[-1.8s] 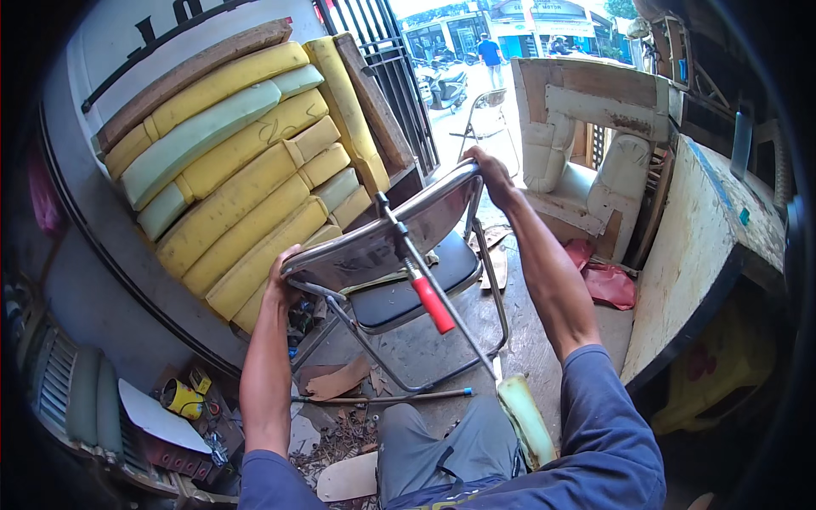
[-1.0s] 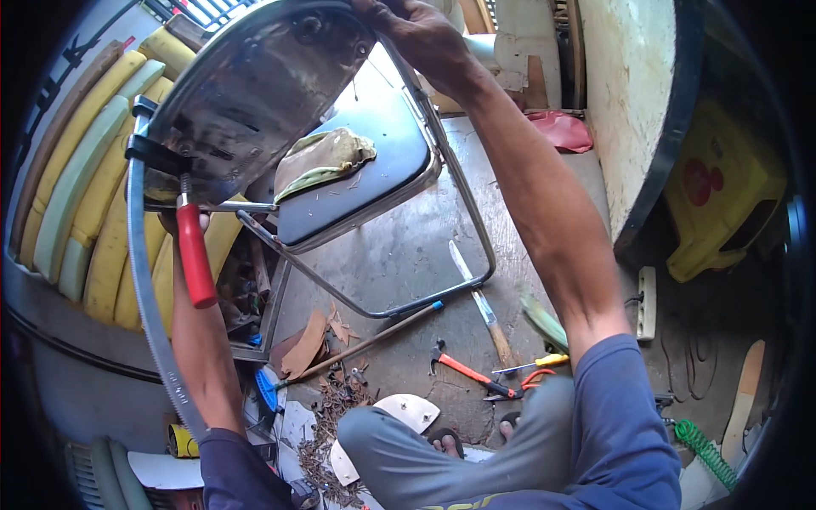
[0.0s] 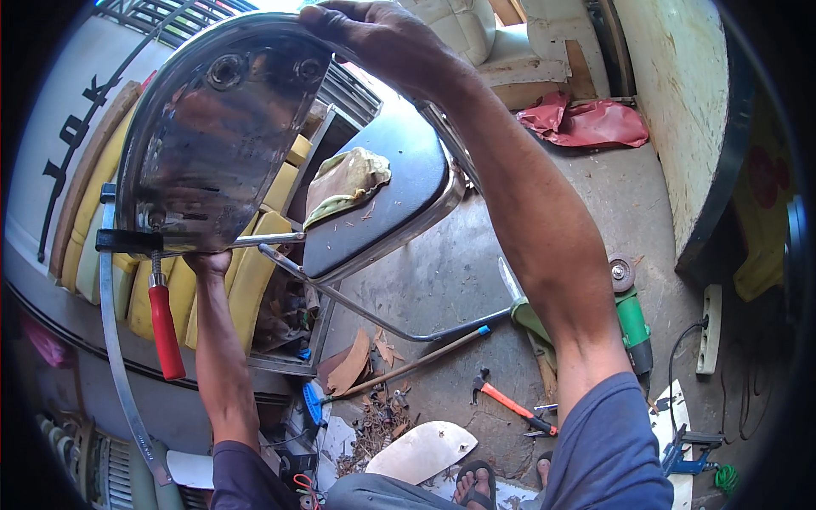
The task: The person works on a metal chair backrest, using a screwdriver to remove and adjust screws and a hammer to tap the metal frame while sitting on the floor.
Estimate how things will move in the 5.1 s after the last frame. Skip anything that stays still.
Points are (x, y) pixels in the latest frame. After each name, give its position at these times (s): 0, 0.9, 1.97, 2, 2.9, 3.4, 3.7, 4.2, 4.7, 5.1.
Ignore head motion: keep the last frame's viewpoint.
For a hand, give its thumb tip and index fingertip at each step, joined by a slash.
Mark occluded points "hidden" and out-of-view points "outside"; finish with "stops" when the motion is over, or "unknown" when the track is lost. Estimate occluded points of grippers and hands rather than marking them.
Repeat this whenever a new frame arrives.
metal folding chair: (351, 210) (343, 224) (346, 225) (348, 226) (352, 217) (356, 212) (362, 202) (365, 193) (366, 194) (380, 185)
shiny metal backrest panel: (223, 147) (206, 157) (214, 160) (216, 160) (198, 150) (177, 152) (165, 151) (159, 142) (162, 152) (186, 147)
red-handled bar clamp: (134, 312) (127, 315) (129, 313) (130, 313) (127, 308) (139, 310) (144, 303) (153, 292) (135, 311) (140, 303)
left hand: (176, 225)/(193, 203) (125, 237)/(127, 215) (129, 235)/(138, 206) (130, 234)/(139, 205) (130, 235)/(141, 206) (126, 237)/(139, 207) (123, 234)/(141, 205) (114, 240)/(138, 210) (120, 235)/(137, 215) (61, 200)/(67, 215)
right hand: (309, 10)/(293, 20) (307, 7)/(286, 35) (296, 41)/(296, 54) (295, 43)/(295, 54) (283, 108)/(250, 122) (271, 115)/(253, 110) (276, 114)/(267, 83) (288, 84)/(280, 63) (272, 95)/(268, 66) (284, 88)/(274, 68)

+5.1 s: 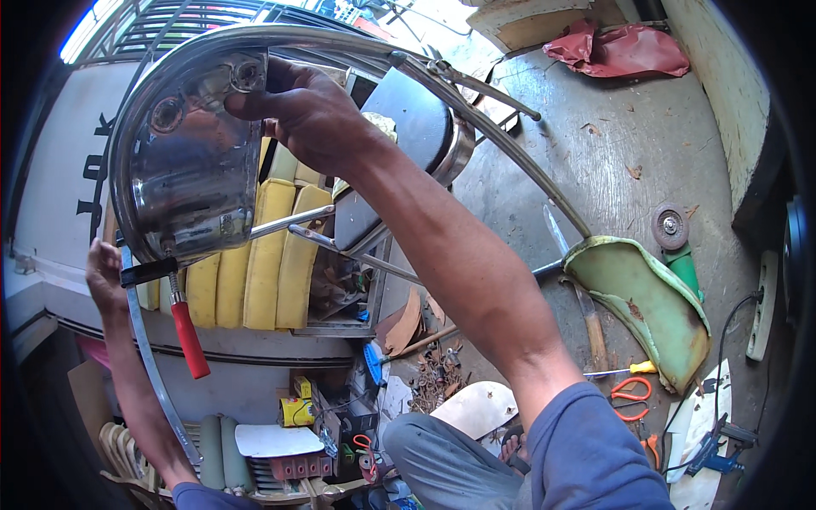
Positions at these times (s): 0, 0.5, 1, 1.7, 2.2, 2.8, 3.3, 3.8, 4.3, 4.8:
metal folding chair: (405, 143) (397, 143) (401, 150) (390, 160) (384, 170) (382, 176) (375, 220) stops
shiny metal backrest panel: (194, 159) (198, 167) (194, 157) (187, 148) (190, 152) (189, 164) (189, 146) (218, 184) stops
yellow-handled screwdriver: (627, 370) (627, 370) (627, 370) (627, 370) (627, 370) (627, 370) (627, 370) (627, 370) (631, 367) (573, 417)
left hand: (96, 240)/(104, 250) (155, 120)/(155, 108) (159, 102)/(157, 68) (147, 99)/(140, 64) (155, 99)/(148, 67) (155, 123)/(164, 111) (152, 114)/(146, 106) unknown
right hand: (231, 101)/(224, 80) (231, 114)/(226, 92) (248, 80)/(235, 72) (286, 44)/(237, 51) (257, 72)/(237, 62) (236, 96)/(227, 83) (348, 172)/(350, 143) (611, 400)/(612, 393) (647, 369)/(649, 357) (585, 423)/(595, 399)

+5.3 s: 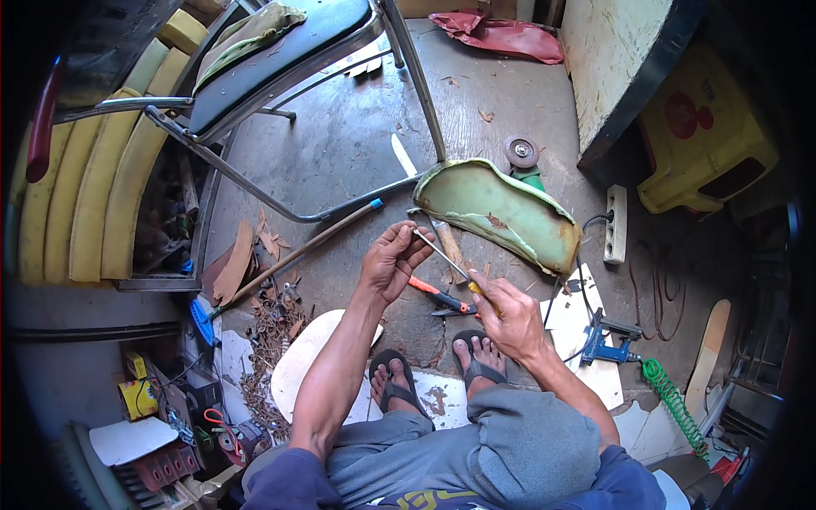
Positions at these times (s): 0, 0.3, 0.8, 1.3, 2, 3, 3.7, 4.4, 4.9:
metal folding chair: (274, 76) (274, 76) (274, 76) (307, 26) (309, 22) (318, 12) (311, 20) (245, 49) (236, 66)
shiny metal backrest panel: (108, 45) (108, 45) (108, 45) outside outside outside outside outside outside
yellow-handled screwdriver: (464, 277) (465, 279) (462, 61) outside outside outside outside hidden outside
small dark screw: (413, 229) (410, 224) outside hidden outside hidden hidden hidden outside
left hand: (403, 228)/(413, 225) (404, 218)/(411, 216) outside outside outside outside outside outside outside
right hand: (479, 301)/(475, 273) (475, 293)/(467, 281) (464, 98)/(440, 95) outside outside outside outside outside outside

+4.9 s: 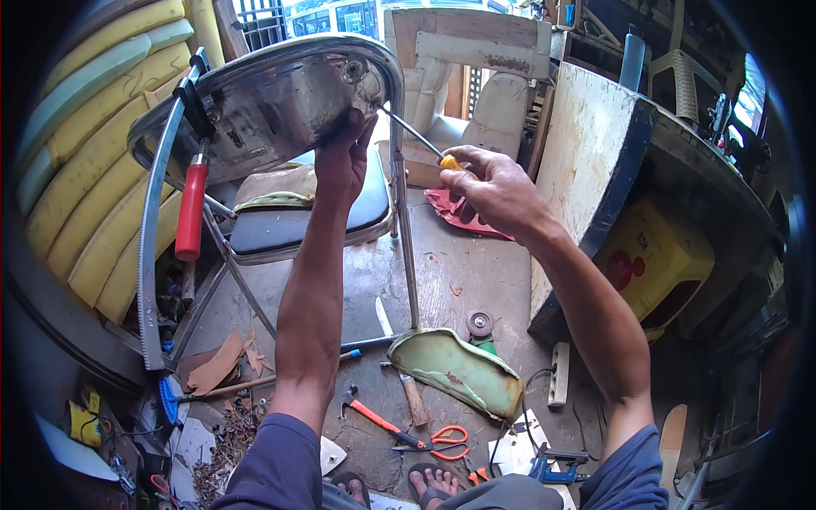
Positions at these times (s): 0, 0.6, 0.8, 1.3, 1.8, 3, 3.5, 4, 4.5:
metal folding chair: (293, 223) (349, 218) (358, 228) (361, 203) (357, 201) (358, 194) (344, 202) (330, 202) (347, 204)
shiny metal backrest panel: (268, 115) (249, 122) (267, 140) (263, 104) (272, 106) (276, 103) (264, 109) (258, 108) (270, 104)
yellow-handled screwdriver: (441, 158) (446, 394) (446, 413) (445, 420) stops
orange-handled claw hammer: (380, 422) (380, 422) (380, 422) (386, 420) (442, 196) (439, 212) (423, 210) (382, 172) (370, 376)
left hand: (357, 120)/(349, 107) (336, 100)/(347, 88) (350, 108)/(366, 109) (324, 100)/(337, 90) (340, 113)/(339, 89) (306, 113)/(328, 97) (302, 120)/(317, 98) (288, 119)/(306, 103) (281, 124)/(300, 95)
right hand: (446, 175)/(450, 160) (446, 403)/(448, 394) (446, 425)/(450, 413) (396, 433)/(399, 424) (433, 234)/(441, 222) (376, 193)/(391, 186) (365, 196)/(379, 189) (354, 202)/(365, 198) (366, 391)/(372, 391)

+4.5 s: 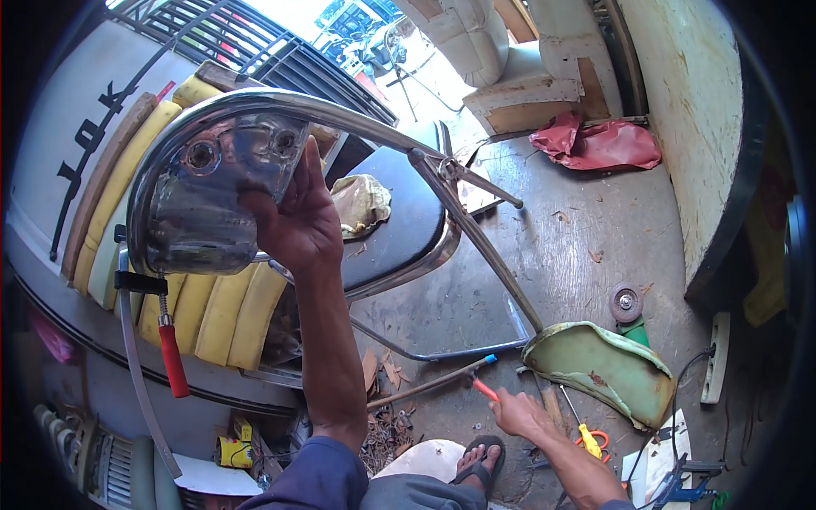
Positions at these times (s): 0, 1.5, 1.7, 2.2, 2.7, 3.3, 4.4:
metal folding chair: (376, 236) (287, 271) (287, 265) (301, 253) (306, 253) (351, 249) (364, 252)
shiny metal backrest panel: (217, 191) (249, 218) (257, 212) (267, 208) (272, 208) (237, 188) (215, 201)
red-handled bar clamp: (150, 344) (175, 336) (183, 332) (201, 327) (205, 328) (159, 338) (159, 349)
orange-handled claw hammer: (491, 394) (514, 432) stops
left hand: (234, 206)/(251, 151) (170, 267)/(181, 238) (188, 257)/(209, 236) (209, 244)/(220, 234) (205, 255)/(212, 242) (188, 248)/(192, 229) (237, 234)/(257, 183)
right hand: (493, 406)/(502, 402) (318, 23)/(358, 48) (325, 17)/(337, 53) (312, 37)/(325, 78) (286, 39)/(299, 88) (277, 106)/(313, 111) (281, 96)/(289, 120)

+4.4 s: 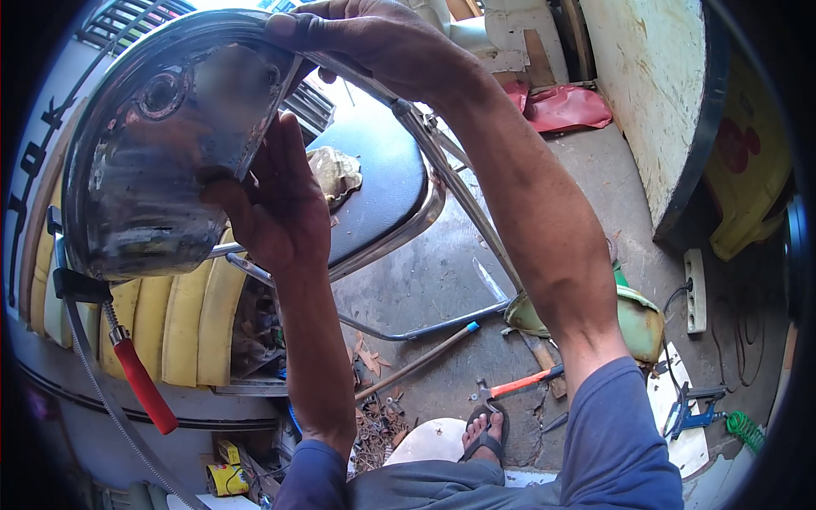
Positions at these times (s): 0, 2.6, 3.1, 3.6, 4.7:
metal folding chair: (357, 204) hidden hidden (373, 212) (341, 225)
shiny metal backrest panel: (172, 159) hidden hidden (182, 218) (180, 172)
red-handled bar clamp: (112, 363) hidden hidden hidden (152, 344)
right hand: (275, 15)/(267, 59) (570, 354)/(575, 345) (590, 393)/(597, 368) (560, 335)/(558, 330) (280, 70)/(303, 60)

